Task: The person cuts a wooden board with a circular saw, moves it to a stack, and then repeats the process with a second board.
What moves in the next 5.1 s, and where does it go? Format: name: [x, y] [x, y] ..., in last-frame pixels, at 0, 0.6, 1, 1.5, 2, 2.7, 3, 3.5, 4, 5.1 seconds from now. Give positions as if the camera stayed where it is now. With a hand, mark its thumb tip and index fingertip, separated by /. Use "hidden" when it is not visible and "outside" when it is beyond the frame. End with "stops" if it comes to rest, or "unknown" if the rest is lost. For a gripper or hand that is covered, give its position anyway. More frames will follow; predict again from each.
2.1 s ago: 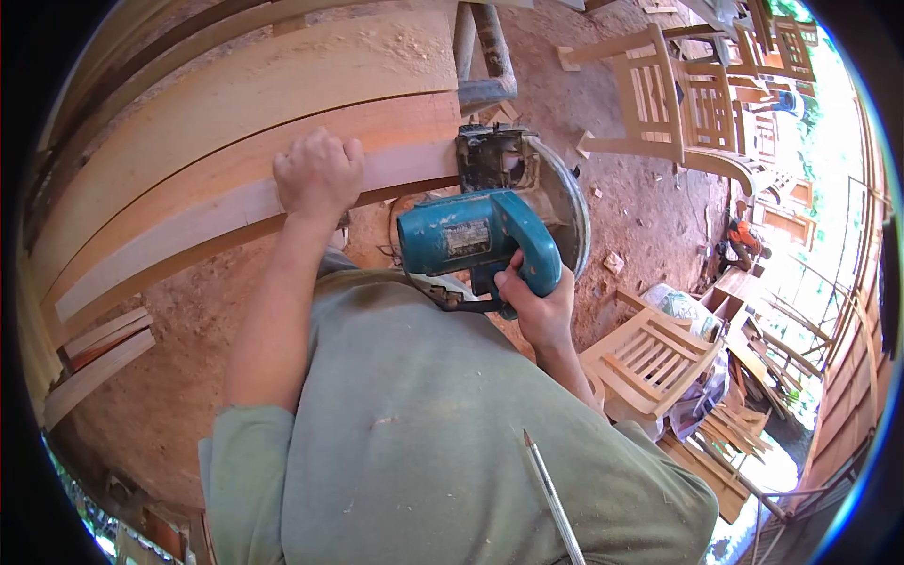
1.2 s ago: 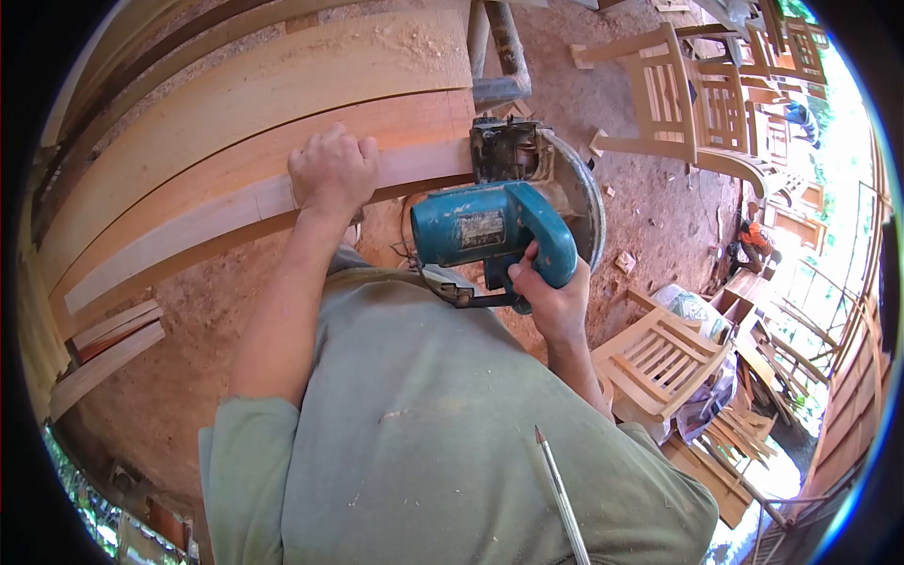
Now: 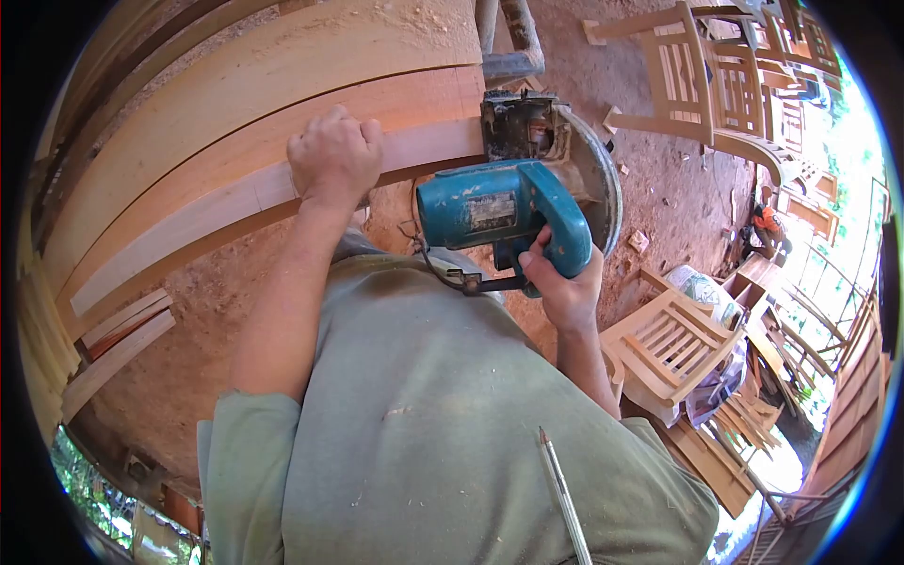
teal circular saw: [525, 195] [523, 195] [523, 192] [521, 193] [519, 191] [520, 185] [520, 184] [521, 184] [521, 184] [518, 178]
left hand: [362, 121]/[349, 135] [363, 123]/[350, 138] [363, 126]/[350, 141] [362, 127]/[349, 141] [359, 124]/[347, 140] [359, 130]/[350, 140] [359, 133]/[350, 143] [359, 135]/[349, 145] [358, 137]/[349, 148] [354, 141]/[345, 150]

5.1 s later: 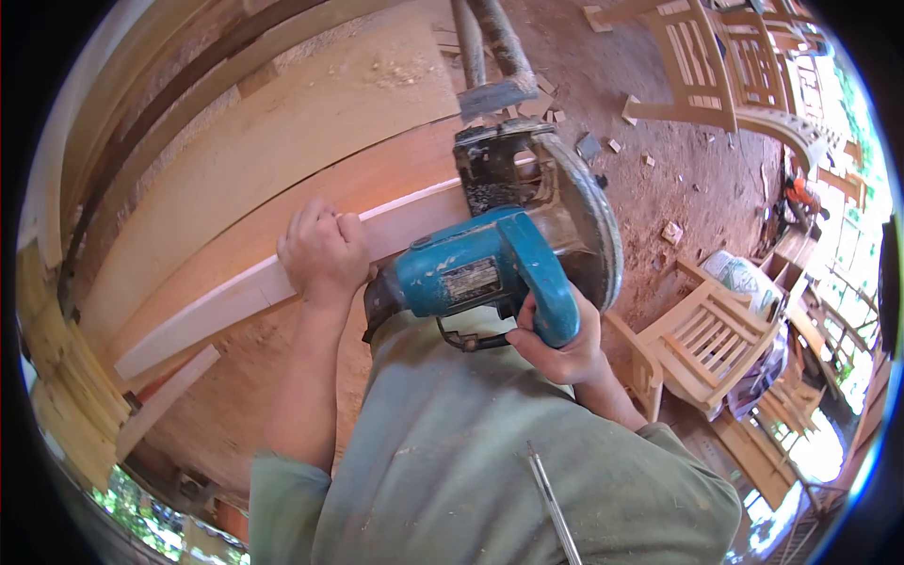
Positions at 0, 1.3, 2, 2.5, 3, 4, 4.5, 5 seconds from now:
teal circular saw: [508, 240] [492, 241] [500, 231] [489, 198] [579, 311] [341, 89] stops
long pale wooden board: [275, 280] [277, 276] [275, 278] [274, 273] [276, 271] [205, 314] [199, 340] [269, 409]
left hand: [340, 217]/[336, 223] [339, 208]/[334, 214] [339, 209]/[333, 214] [339, 201]/[332, 211] [356, 236]/[347, 224] [174, 342]/[159, 347] [166, 345]/[174, 343] [242, 393]/[245, 390]
right hand: [514, 336]/[528, 305] [514, 319]/[528, 289] [509, 313]/[522, 281] [495, 256]/[507, 222] [613, 326]/[631, 306] [459, 99]/[451, 95] [432, 235]/[423, 242] [438, 360]/[425, 326]

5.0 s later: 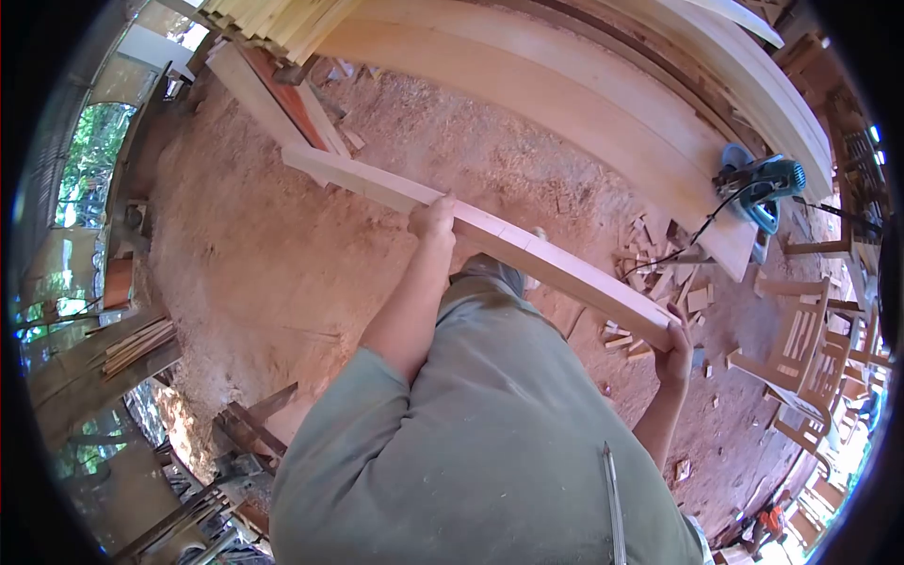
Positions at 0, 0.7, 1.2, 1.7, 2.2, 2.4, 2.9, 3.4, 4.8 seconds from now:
long pale wooden board: [466, 226] [290, 241] [218, 225] [188, 158] [198, 106] [207, 100] [227, 91] [239, 91] [272, 124]
long pale board with reddish edge: [734, 17] [734, 17] [734, 17] [734, 17] hidden hidden hidden hidden outside
left hand: [452, 192]/[439, 197] [306, 225]/[320, 219] [234, 222]/[236, 209] [189, 157]/[186, 149] [200, 104]/[201, 96] [211, 97]/[212, 86] [233, 89]/[235, 76] [246, 92]/[238, 84] outside
right hand: [677, 322]/[669, 304] [277, 254]/[264, 228] [212, 218]/[201, 209] [332, 121]/[347, 116] [331, 136]/[346, 138] [344, 190]/[354, 196] [306, 211]/[317, 216] [281, 294]/[285, 298] [480, 366]/[478, 365]

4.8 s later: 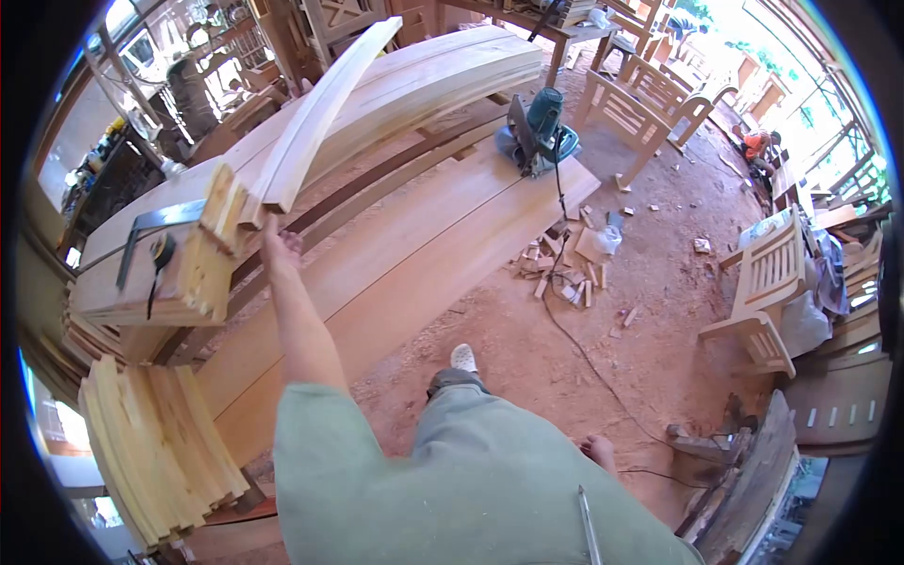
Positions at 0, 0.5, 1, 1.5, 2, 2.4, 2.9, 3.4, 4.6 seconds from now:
teal circular saw: [538, 134] [538, 134] [538, 134] [538, 134] [538, 134] [538, 134] [538, 134] [538, 134] [661, 175]
long pale board with reddish edge: [328, 102] [367, 107] [427, 229] [488, 383] [466, 359] [426, 300] [445, 235] [466, 225] [549, 152]
left hand: [271, 214]/[281, 226] [360, 204]/[366, 209] [451, 455]/[444, 448] outside/[523, 559] [393, 476]/[393, 473] [283, 394]/[287, 404] [455, 296]/[441, 270] [445, 283]/[430, 270] [520, 217]/[510, 198]
right hand: [588, 435]/[585, 436] [593, 328]/[592, 332] [523, 282]/[508, 307] [454, 329]/[437, 340] [548, 125]/[494, 113] [592, 222]/[567, 221] [514, 249]/[506, 256] [568, 157]/[563, 160] [677, 191]/[672, 186]

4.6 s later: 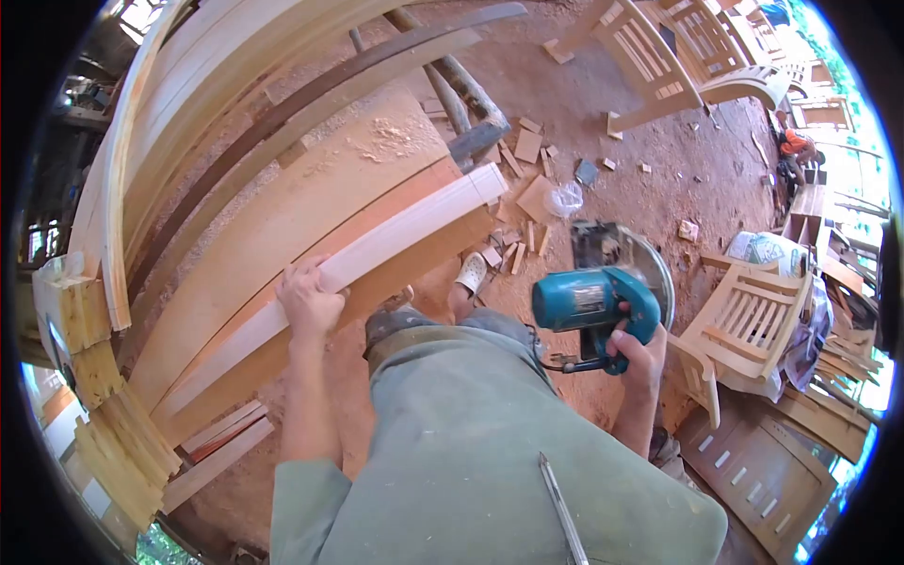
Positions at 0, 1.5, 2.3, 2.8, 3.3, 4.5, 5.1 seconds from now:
teal circular saw: [605, 294] [494, 265] [492, 261] [491, 259] [490, 256] [486, 253] [481, 254]
long pale board with reddish edge: [325, 278] [311, 290] stops
left hand: [339, 291]/[326, 262] [323, 246]/[322, 260] [323, 247]/[323, 260] [324, 248]/[324, 263] [325, 249]/[324, 264] [325, 253]/[324, 268] [342, 241]/[342, 253]
right hand: [615, 335]/[621, 305] [518, 311]/[525, 297] [519, 306]/[525, 293] [515, 306]/[524, 291] [509, 305]/[522, 289] stops

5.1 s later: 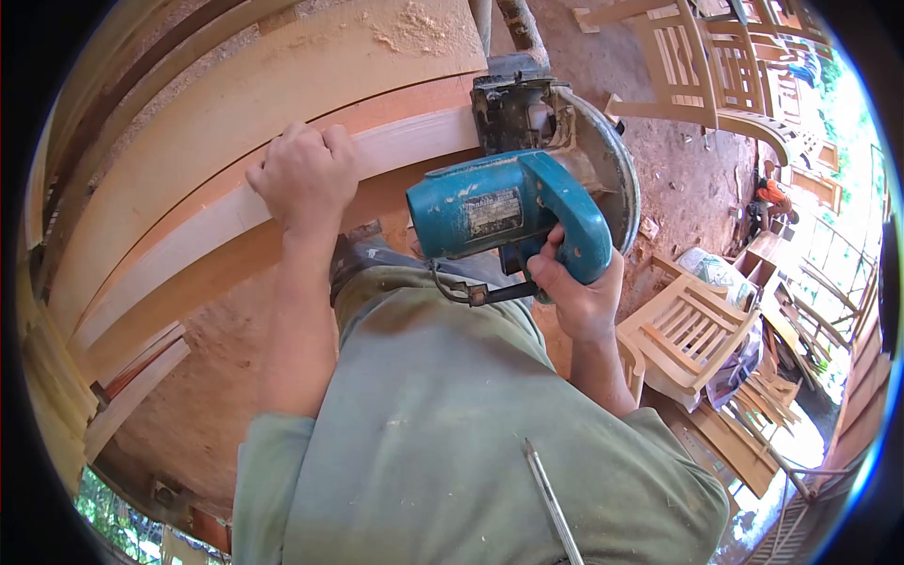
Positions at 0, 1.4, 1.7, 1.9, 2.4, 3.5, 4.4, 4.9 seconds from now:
teal circular saw: [525, 191] [526, 187] [526, 185] [526, 184] [526, 183] [527, 176] [542, 175] [539, 173]
long pale board with reddish edge: [268, 194] [266, 200] [267, 202] [267, 203] [268, 204] [267, 207] [271, 213] [267, 216]
left hand: [324, 130]/[316, 148] [321, 131]/[313, 148] [326, 134]/[317, 152] [325, 134]/[317, 153] [325, 138]/[319, 157] [328, 139]/[322, 162] [335, 143]/[326, 165] [334, 147]/[328, 168]

